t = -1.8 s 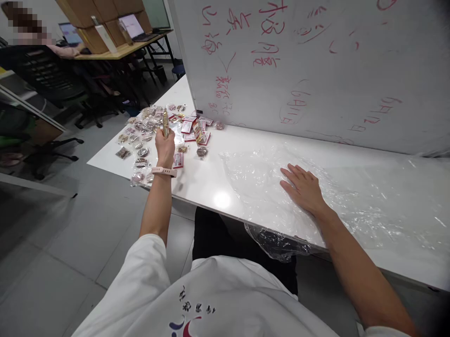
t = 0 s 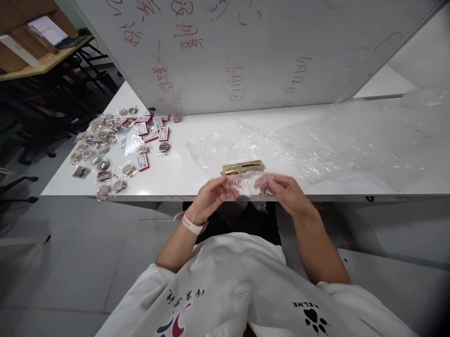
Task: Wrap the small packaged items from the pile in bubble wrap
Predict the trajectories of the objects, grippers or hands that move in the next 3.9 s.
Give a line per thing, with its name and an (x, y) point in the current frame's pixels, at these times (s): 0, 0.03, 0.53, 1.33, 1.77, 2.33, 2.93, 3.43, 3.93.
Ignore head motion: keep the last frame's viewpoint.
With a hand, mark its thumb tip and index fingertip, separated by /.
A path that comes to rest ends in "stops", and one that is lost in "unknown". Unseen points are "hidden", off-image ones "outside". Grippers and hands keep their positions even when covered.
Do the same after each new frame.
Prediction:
long gold packet: (243, 168) (243, 168) (241, 167) (240, 182) (240, 180) (228, 166) (238, 166) (247, 166) (240, 169)
clear bubble wrap sheet: (236, 161) (235, 159) (234, 148) (229, 165) (232, 165) (230, 157) (246, 151) (255, 157) (230, 152)
stack of clear bubble wrap sheets: (327, 148) (327, 148) (327, 148) (327, 148) (335, 148) (343, 139) stops
left hand: (227, 174)/(237, 182) (225, 167)/(237, 174) (229, 173)/(233, 164) (232, 191)/(223, 180) (229, 187)/(224, 182) (209, 159)/(196, 150) (244, 169)/(245, 158) (235, 176)/(246, 165) (233, 177)/(241, 162)
right hand: (263, 181)/(254, 186) (263, 173)/(253, 177) (253, 172)/(247, 162) (265, 158)/(269, 151) (302, 128)/(300, 133) (239, 168)/(234, 160) (242, 173)/(234, 163) (274, 178)/(275, 165) (243, 177)/(237, 166)

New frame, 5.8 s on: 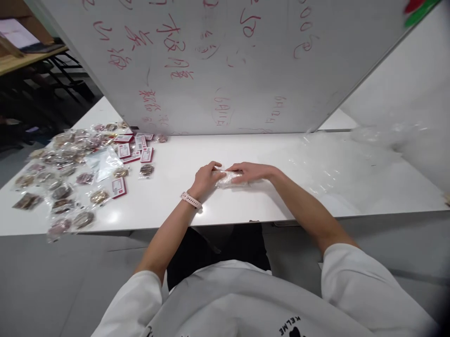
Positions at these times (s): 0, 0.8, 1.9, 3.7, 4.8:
long gold packet: (231, 177) (366, 98) (325, 129) stops
clear bubble wrap sheet: (231, 177) (366, 98) (327, 128) stops
small red and white box: (118, 187) (118, 187) (118, 187) (119, 164) (210, 199)
clear bubble wrap sheet: hidden (301, 169) (251, 190) (231, 198) (221, 195)
stack of clear bubble wrap sheets: (327, 168) (327, 168) (287, 168) (272, 145) (284, 174)
left hand: (225, 173)/(222, 168) (228, 167)/(227, 171) (221, 168)/(218, 161) (131, 171)/(114, 158) (140, 229)/(143, 239)
right hand: (231, 180)/(225, 176) (364, 113)/(372, 111) (261, 163)/(268, 156) (267, 170)/(253, 148) (251, 238)/(233, 228)

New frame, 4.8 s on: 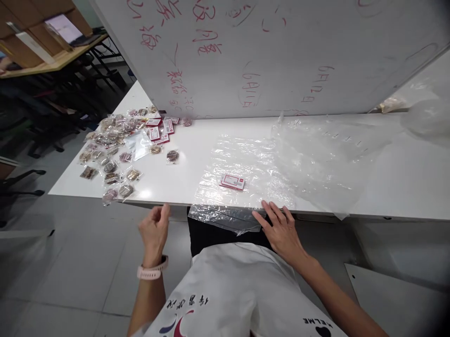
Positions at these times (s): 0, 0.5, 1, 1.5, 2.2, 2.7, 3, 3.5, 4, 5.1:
small red and white box: (233, 182) (233, 182) (234, 185) (233, 190) (232, 192) (233, 189) (232, 180) (232, 176) (232, 160) (232, 153)
clear bubble wrap sheet: (243, 180) (242, 177) (242, 168) (242, 169) (241, 173) (241, 173) (239, 169) (240, 165) (234, 160) (233, 152)
left hand: (169, 203)/(171, 212) (204, 180)/(208, 190) (235, 191)/(239, 178) (227, 196)/(230, 184) (224, 198)/(228, 185) (225, 189)/(225, 186) (226, 172)/(221, 174) (227, 176)/(227, 172) (228, 157)/(226, 158) (231, 148)/(224, 146)
right hand: (271, 224)/(254, 212) (271, 219)/(264, 195) (244, 197)/(237, 184) (242, 199)/(238, 183) (242, 197)/(238, 191) (239, 190)/(241, 186) (241, 170)/(251, 178) (237, 183)/(233, 175) (242, 167)/(236, 159) (241, 170)/(233, 157)

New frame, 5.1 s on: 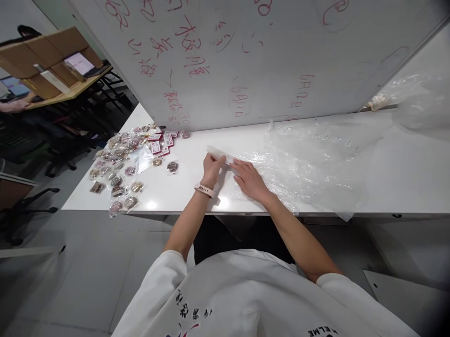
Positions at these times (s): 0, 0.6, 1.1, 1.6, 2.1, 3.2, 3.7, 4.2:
small red and white box: (228, 161) (229, 160) (235, 160) (236, 164) hidden (240, 178) outside hidden
clear bubble wrap sheet: (228, 160) (229, 159) (236, 160) (235, 159) (246, 169) (239, 179) outside (404, 84)
left hand: (226, 156)/(219, 155) (223, 155)/(220, 150) (230, 154)/(227, 149) (241, 160)/(233, 147) (249, 183)/(250, 157) (246, 184)/(249, 159) (243, 168)/(248, 160) (239, 162)/(245, 158)
right hand: (237, 176)/(228, 165) (235, 170)/(232, 172) (245, 159)/(249, 143) (244, 172)/(235, 153) (247, 170)/(239, 151) (245, 184)/(245, 183) outside (378, 88)/(376, 96)

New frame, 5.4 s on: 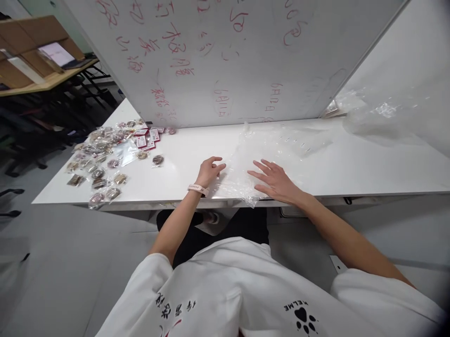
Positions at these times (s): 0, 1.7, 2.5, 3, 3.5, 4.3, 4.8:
small red and white box: (141, 141) (141, 141) (141, 141) (141, 141) (141, 141) (147, 137) (168, 144)
clear bubble wrap sheet: (246, 173) (203, 176) (221, 179) (218, 170) (210, 171) stops
left hand: (224, 165)/(222, 162) (234, 177)/(241, 170) (206, 186)/(207, 166) (191, 117)/(191, 108) (227, 178)/(229, 170) (150, 142)/(143, 135) (152, 153)/(152, 147)
right hand: (260, 184)/(253, 170) (227, 167)/(220, 171) (255, 174)/(256, 164) (253, 177)/(254, 169) (241, 163)/(234, 155) (224, 168)/(221, 166) (224, 168)/(220, 166)

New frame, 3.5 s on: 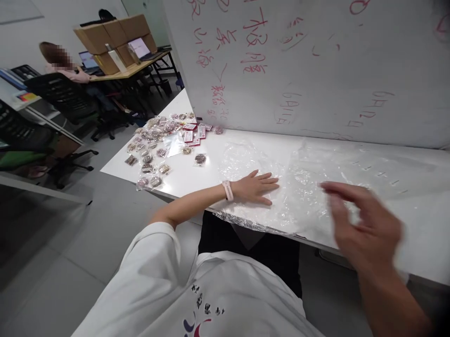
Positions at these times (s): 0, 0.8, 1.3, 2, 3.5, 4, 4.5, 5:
small red and white box: (188, 137) (194, 131) (213, 143) (251, 168) (256, 179) (255, 187) (254, 190) (250, 178)
clear bubble wrap sheet: (253, 185) (255, 187) (255, 187) (255, 187) (271, 180) (263, 182) (260, 182) (254, 173)
left hand: (274, 201)/(277, 190) (196, 136)/(191, 128) (195, 148)/(196, 142) (247, 174)/(246, 169) (257, 187)/(262, 169) (253, 194)/(256, 182) (254, 196)/(254, 187) (250, 170)/(245, 171)
right hand: (310, 197)/(301, 183) (271, 187)/(266, 182) (271, 187)/(266, 182) (271, 187)/(266, 181) (313, 199)/(312, 204) (288, 169)/(287, 160) (292, 160)/(286, 161) (256, 172)/(256, 167)

